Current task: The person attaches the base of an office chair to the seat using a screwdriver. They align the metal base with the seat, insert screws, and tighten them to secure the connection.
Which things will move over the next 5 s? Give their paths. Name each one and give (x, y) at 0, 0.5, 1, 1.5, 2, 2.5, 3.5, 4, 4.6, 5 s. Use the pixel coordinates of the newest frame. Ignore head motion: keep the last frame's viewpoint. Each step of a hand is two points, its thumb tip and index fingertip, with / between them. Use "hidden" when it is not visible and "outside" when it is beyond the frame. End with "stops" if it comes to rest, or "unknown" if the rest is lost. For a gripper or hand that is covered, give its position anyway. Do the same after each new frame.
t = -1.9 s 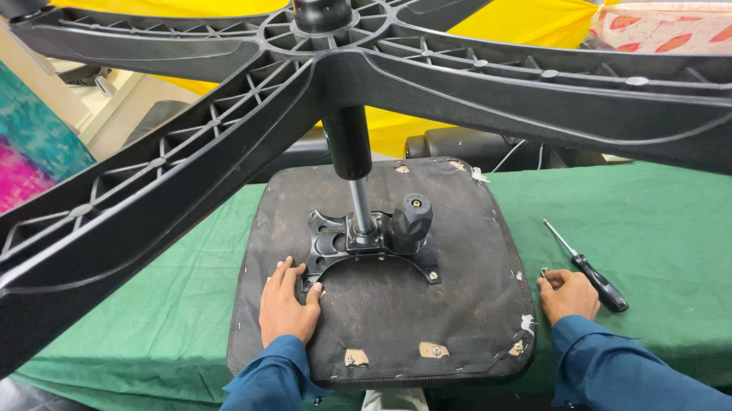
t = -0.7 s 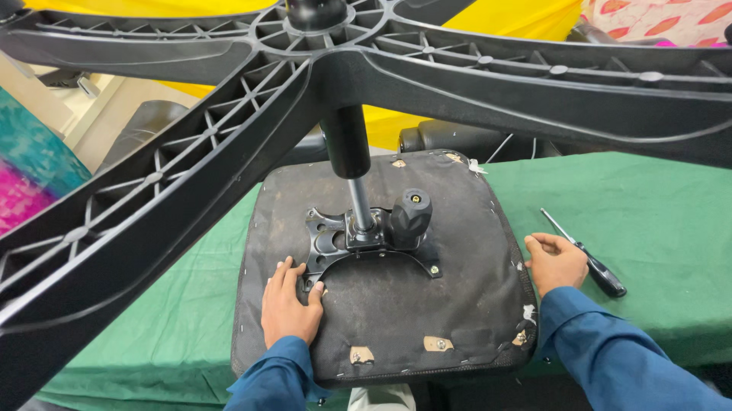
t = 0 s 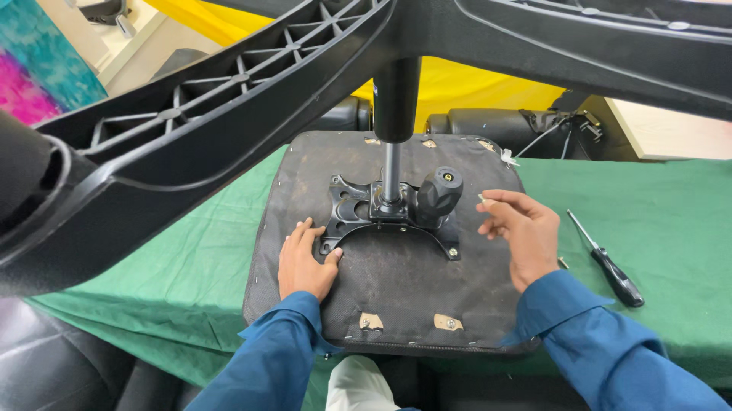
upside-down office chair (seat with base): (389, 237) (389, 237) (389, 237) (389, 237) (389, 237) (389, 237) (399, 233) (395, 247) (392, 255) (386, 256)
small metal screw: (482, 199) (416, 230) (415, 240) (474, 190) hidden hidden hidden hidden hidden hidden
left hand: (338, 252)/(321, 230) (375, 249)/(365, 218) (414, 246)/(413, 239) (399, 206)/(368, 189) (404, 218)/(376, 190) (400, 214)/(373, 187) (426, 108)/(404, 99) (411, 109)/(386, 99) (408, 99)/(388, 92) (403, 99)/(385, 94)
right hand: (490, 204)/(485, 195) (427, 236)/(421, 231) (422, 244)/(420, 238) (479, 195)/(479, 186) (467, 188)/(468, 181) (565, 241)/(569, 239) (519, 220)/(527, 228) (515, 242)/(511, 248) (520, 240)/(511, 244) (553, 225)/(529, 236)

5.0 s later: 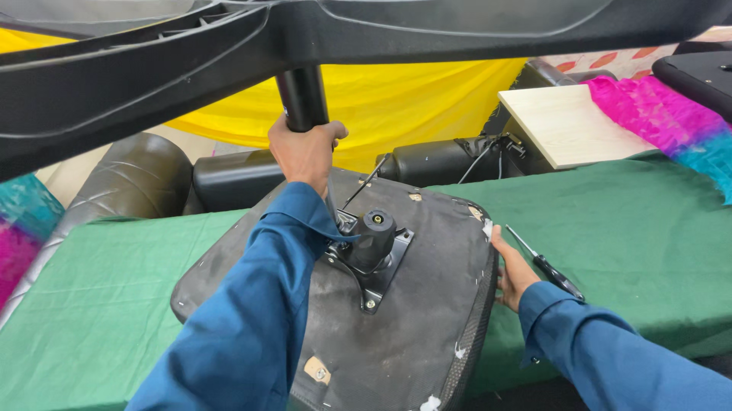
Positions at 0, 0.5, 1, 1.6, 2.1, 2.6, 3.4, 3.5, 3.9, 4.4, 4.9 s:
upside-down office chair (seat with base): (349, 281) (345, 280) (356, 276) (349, 271) (351, 266) (349, 266) (339, 268) stops
left hand: (340, 128)/(324, 126) (336, 124)/(320, 122) (341, 128)/(324, 126) (348, 139)/(327, 134) (346, 143)/(326, 136) (350, 139)/(325, 134) (336, 311)/(304, 267) (335, 313)/(303, 270) (331, 307)/(306, 272) stops
right hand: (504, 231)/(488, 246) (497, 234)/(482, 249) (454, 252)/(456, 263) (442, 255)/(450, 254) (442, 262)/(456, 255) (447, 248)/(460, 241) (391, 300)/(391, 278) (390, 299)/(391, 280) (391, 296)/(391, 279) (391, 291)/(389, 275) (393, 297)/(391, 277)

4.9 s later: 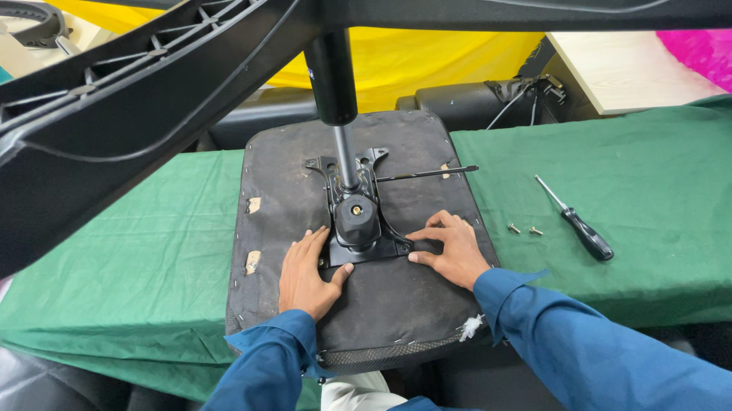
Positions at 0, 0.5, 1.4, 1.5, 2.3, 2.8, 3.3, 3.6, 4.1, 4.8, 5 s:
small metal screw: (514, 228) (514, 228) (514, 228) (514, 228) (515, 223) (516, 221) (418, 237) (407, 245) stops
right hand: (412, 259)/(410, 240) (414, 259)/(413, 239) (414, 267)/(412, 240) (413, 266)/(413, 239) (511, 222)/(510, 207) (517, 221)/(514, 210) (422, 233)/(422, 223) (409, 243)/(411, 237) (403, 254)/(405, 250) (551, 229)/(573, 204) (570, 240)/(584, 221)

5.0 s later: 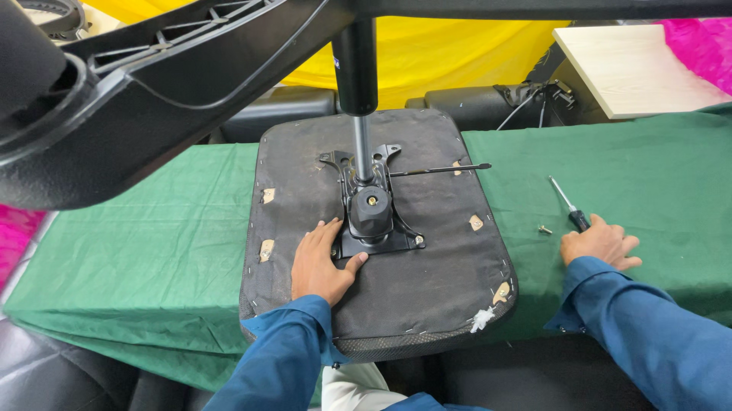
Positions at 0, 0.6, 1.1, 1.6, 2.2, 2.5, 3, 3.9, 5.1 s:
black-handled screwdriver: (581, 223) (600, 167) (470, 201) (449, 206) (426, 206) stops
right hand: (579, 240)/(593, 221) (630, 162)/(668, 154) (486, 167)/(497, 139) (455, 175)/(465, 143) (425, 190)/(421, 150) (411, 189)/(416, 160) (422, 181)/(427, 151) (427, 180)/(428, 156) (427, 174)/(427, 149)

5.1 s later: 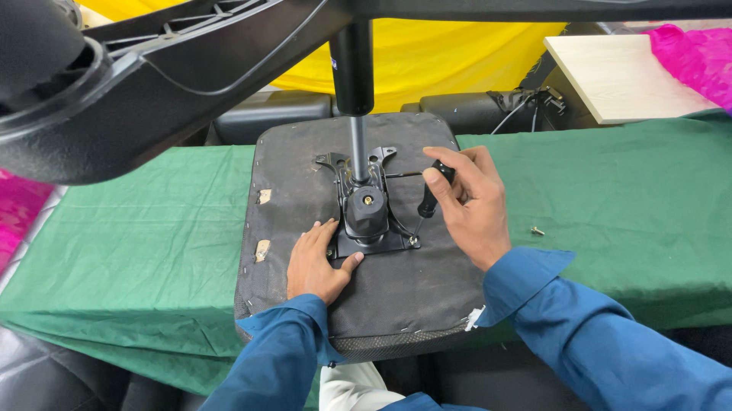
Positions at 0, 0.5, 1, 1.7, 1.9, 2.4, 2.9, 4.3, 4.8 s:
right hand: (427, 172)/(427, 147) (424, 178)/(424, 156) (428, 179)/(428, 155) (446, 176)/(435, 144) (440, 177)/(434, 152) (443, 182)/(433, 148) (442, 182)/(431, 145) (429, 181)/(426, 157) (439, 178)/(428, 150)

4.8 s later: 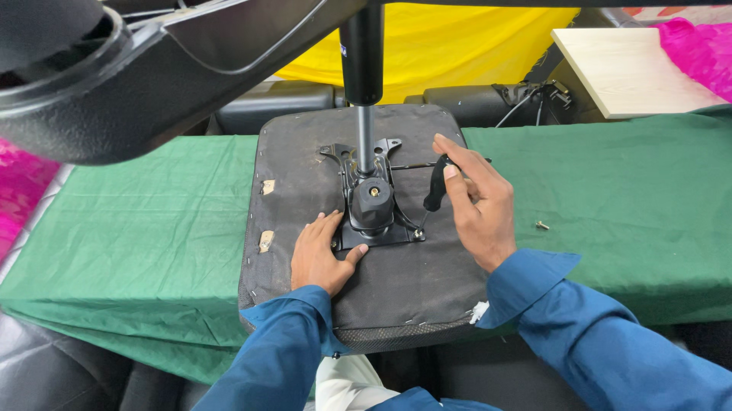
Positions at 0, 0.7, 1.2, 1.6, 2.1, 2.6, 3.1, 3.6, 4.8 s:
right hand: (448, 169)/(437, 140) (434, 173)/(433, 150) (451, 169)/(445, 132) (434, 163)/(426, 141) (427, 164)/(427, 144) (441, 164)/(436, 134) (458, 165)/(442, 134) (437, 164)/(435, 147) (446, 173)/(440, 139)

